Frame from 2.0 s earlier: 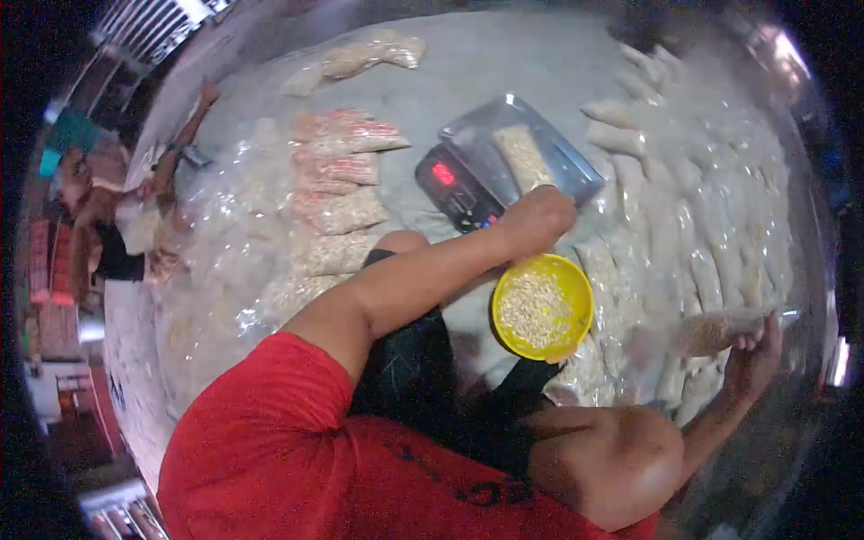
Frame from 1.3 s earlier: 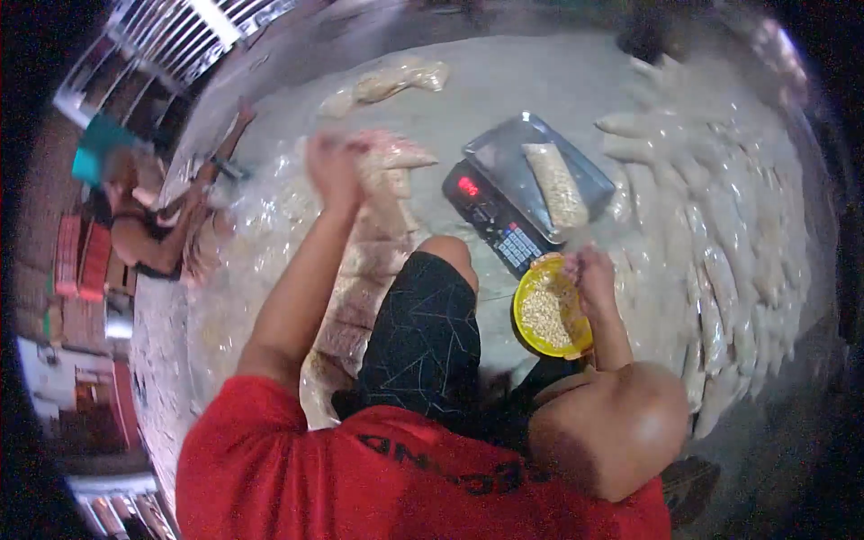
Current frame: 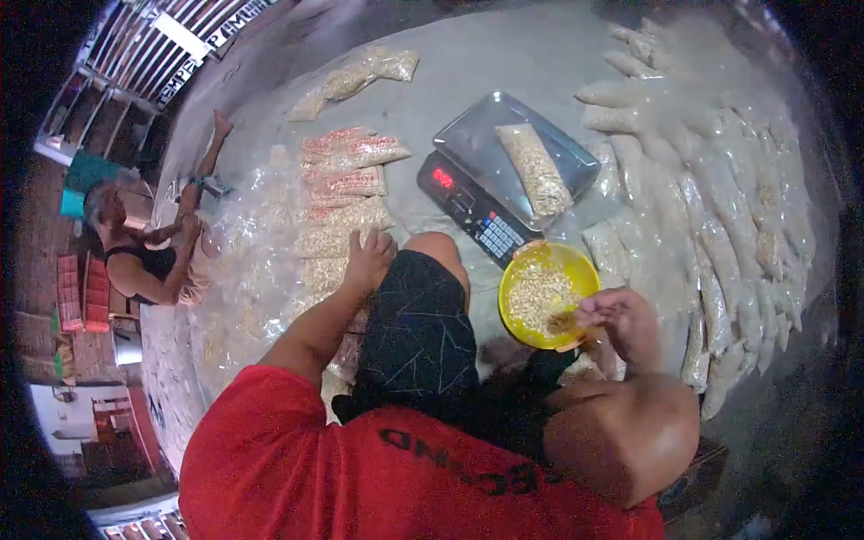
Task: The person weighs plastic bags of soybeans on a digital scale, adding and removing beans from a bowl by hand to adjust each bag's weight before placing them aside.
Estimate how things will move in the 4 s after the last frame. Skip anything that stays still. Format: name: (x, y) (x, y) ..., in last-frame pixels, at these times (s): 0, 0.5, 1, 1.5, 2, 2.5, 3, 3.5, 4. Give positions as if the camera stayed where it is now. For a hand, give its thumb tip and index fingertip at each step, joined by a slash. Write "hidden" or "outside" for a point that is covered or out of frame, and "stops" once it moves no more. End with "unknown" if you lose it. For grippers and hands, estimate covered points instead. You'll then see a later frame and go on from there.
long clear bag of soybeans: (535, 170) (535, 170) (525, 154) (240, 273) (303, 455) (291, 464) hidden hidden hidden
left hand: (391, 260)/(392, 241) (404, 229)/(398, 218) (538, 206)/(559, 203) (197, 307)/(218, 289) (253, 426)/(263, 424) (237, 462)/(240, 458) (239, 400)/(234, 404) (387, 295)/(363, 258) (482, 291)/(492, 257)
right hand: (596, 308)/(585, 293) (551, 310)/(554, 297) (552, 311)/(556, 296) (624, 251)/(609, 236) (571, 219)/(563, 206) (599, 217)/(589, 213) (581, 251)/(554, 232) (584, 295)/(591, 277) (650, 368)/(653, 375)

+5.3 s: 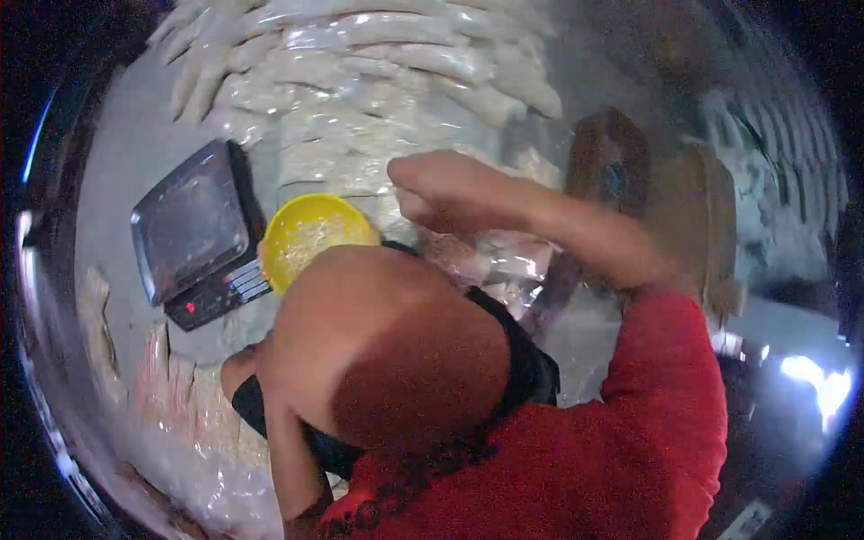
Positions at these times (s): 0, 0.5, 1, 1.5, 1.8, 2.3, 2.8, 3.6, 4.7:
clear bag of soybeans: (429, 216) (166, 229) (196, 246) (196, 246) (191, 245) (196, 241) (167, 330) (207, 394) (207, 394)
left hand: (320, 327)/(303, 317) (301, 315)/(290, 313) (306, 313)/(302, 314) (292, 307)/(285, 312) (242, 260)/(215, 254) (243, 260)/(225, 249) (124, 346)/(123, 339) (163, 372)/(147, 369) outside/(458, 488)
right hand: (413, 200)/(411, 184) (194, 196)/(199, 195) (253, 223)/(263, 232) (302, 276)/(295, 262) (272, 263)/(258, 250) (307, 275)/(300, 266) (332, 282)/(323, 274) (472, 156)/(471, 150) (449, 202)/(447, 191)

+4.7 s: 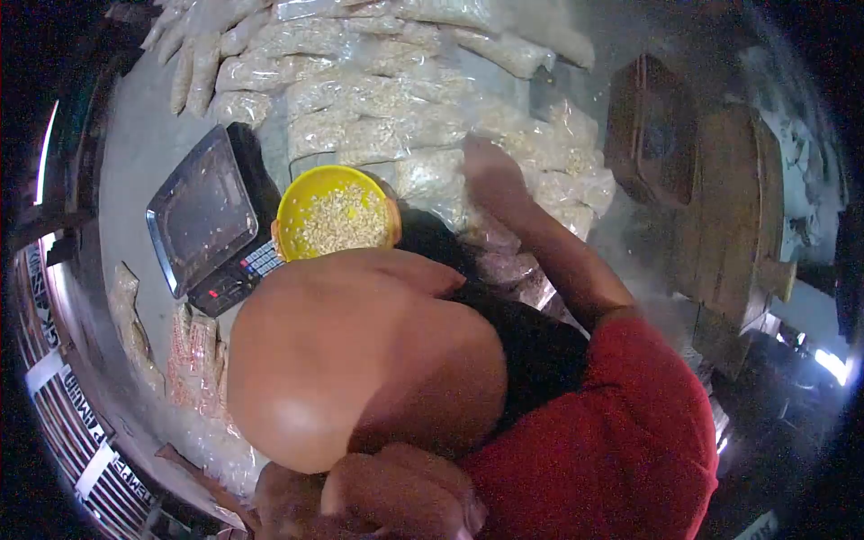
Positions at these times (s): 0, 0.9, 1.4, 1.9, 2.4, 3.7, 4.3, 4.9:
red-printed bag of soybeans: hidden (213, 183) (207, 222) (205, 227) (205, 227) (193, 230) (184, 250) (195, 245)
left hand: outside (307, 370)/(335, 308) (339, 310)/(355, 295) (371, 297)/(385, 295) (269, 241)/(269, 255) (205, 241)/(200, 230) (194, 250)/(195, 243) outside
right hand: (475, 162)/(472, 150) (210, 180)/(214, 178) (248, 216)/(245, 210) (303, 266)/(288, 243) (303, 236)/(292, 224) (233, 238)/(236, 221) (319, 245)/(324, 229) (313, 265)/(298, 251)

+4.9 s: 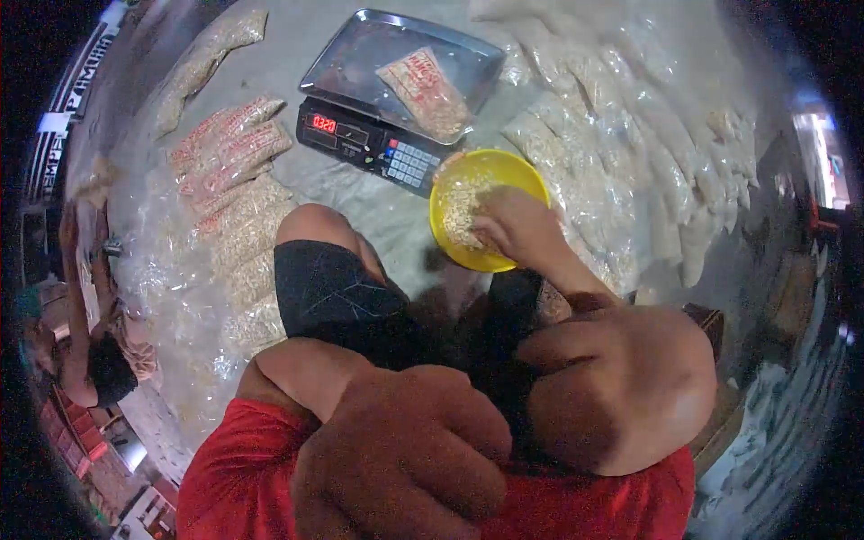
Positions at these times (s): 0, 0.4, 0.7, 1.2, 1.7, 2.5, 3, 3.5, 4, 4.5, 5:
red-printed bag of soybeans: (425, 93) (423, 83) (423, 88) (208, 104) (215, 110) (223, 118) stops
small clear bag of soybeans: hidden hidden hidden hidden hidden hidden hidden hidden hidden (606, 260) (425, 62)
left hand: outside (440, 137)/(455, 112) (408, 109)/(407, 104) (187, 74)/(180, 83) (244, 128)/(227, 126) (706, 474)/(725, 413) (655, 433)/(693, 365) (627, 317)/(634, 267) (575, 307)/(580, 268) (503, 318)/(507, 302) (499, 312)/(487, 304)
right hand: (490, 226)/(491, 204) (493, 234)/(494, 219) (490, 232)/(491, 216) (501, 226)/(500, 209) (486, 223)/(486, 215) (631, 241)/(643, 236) (647, 277)/(656, 271) (618, 276)/(620, 274) (596, 282)/(599, 282) (605, 237)/(611, 233) (476, 72)/(484, 61)

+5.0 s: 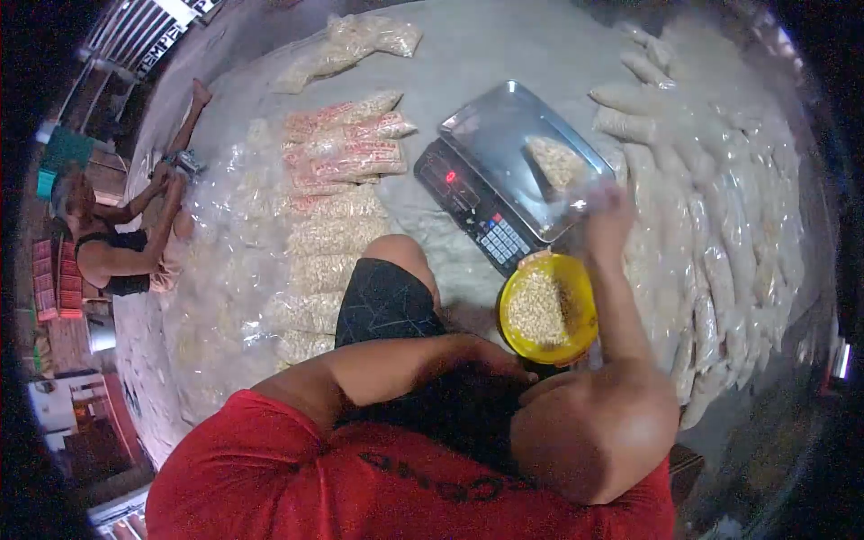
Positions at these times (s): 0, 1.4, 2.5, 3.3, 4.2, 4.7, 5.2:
small clear bag of soybeans: (558, 166) (557, 167) (366, 166) (384, 180) stops
small clear bag of soybeans: hidden hidden (642, 404) (564, 196) (559, 197) (562, 194) (556, 187)
left hand: (526, 395)/(515, 384) (564, 234)/(582, 205) (338, 189)/(336, 185) (442, 234)/(426, 224) (564, 261)/(540, 265) (551, 244)/(540, 240) (558, 206)/(556, 200)
right hand: (592, 192)/(601, 183) (563, 308)/(567, 300) (655, 397)/(656, 395) (573, 281)/(582, 269) (578, 246)/(582, 230) (560, 266)/(557, 244) (555, 240)/(560, 236)

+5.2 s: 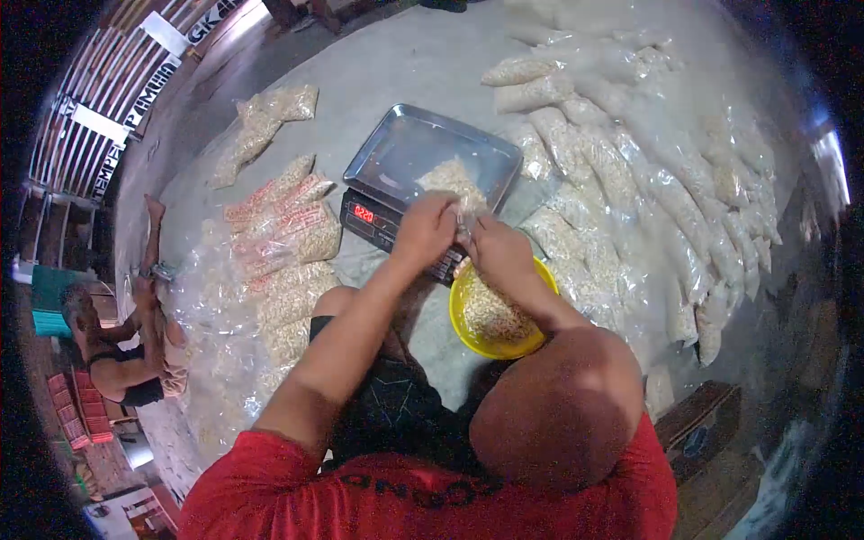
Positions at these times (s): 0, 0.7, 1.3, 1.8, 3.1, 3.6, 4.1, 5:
small clear bag of soybeans: (454, 189) (456, 199) (455, 199) (455, 199) (325, 261) stops
small clear bag of soybeans: hidden hidden hidden hidden (585, 318) (452, 183) (456, 188) (452, 180)
left hand: (454, 207)/(455, 202) (447, 214)/(446, 208) (444, 307)/(439, 305) (448, 301)/(446, 296) (291, 255)/(297, 255) (393, 303)/(378, 288) (412, 296)/(400, 286) (480, 241)/(489, 198)
right hand: (471, 239)/(477, 233) (476, 286)/(493, 287) (484, 310)/(492, 297) (495, 317)/(500, 302) (604, 241)/(606, 247) (497, 205)/(493, 203) (500, 326)/(500, 315) (616, 292)/(619, 295)

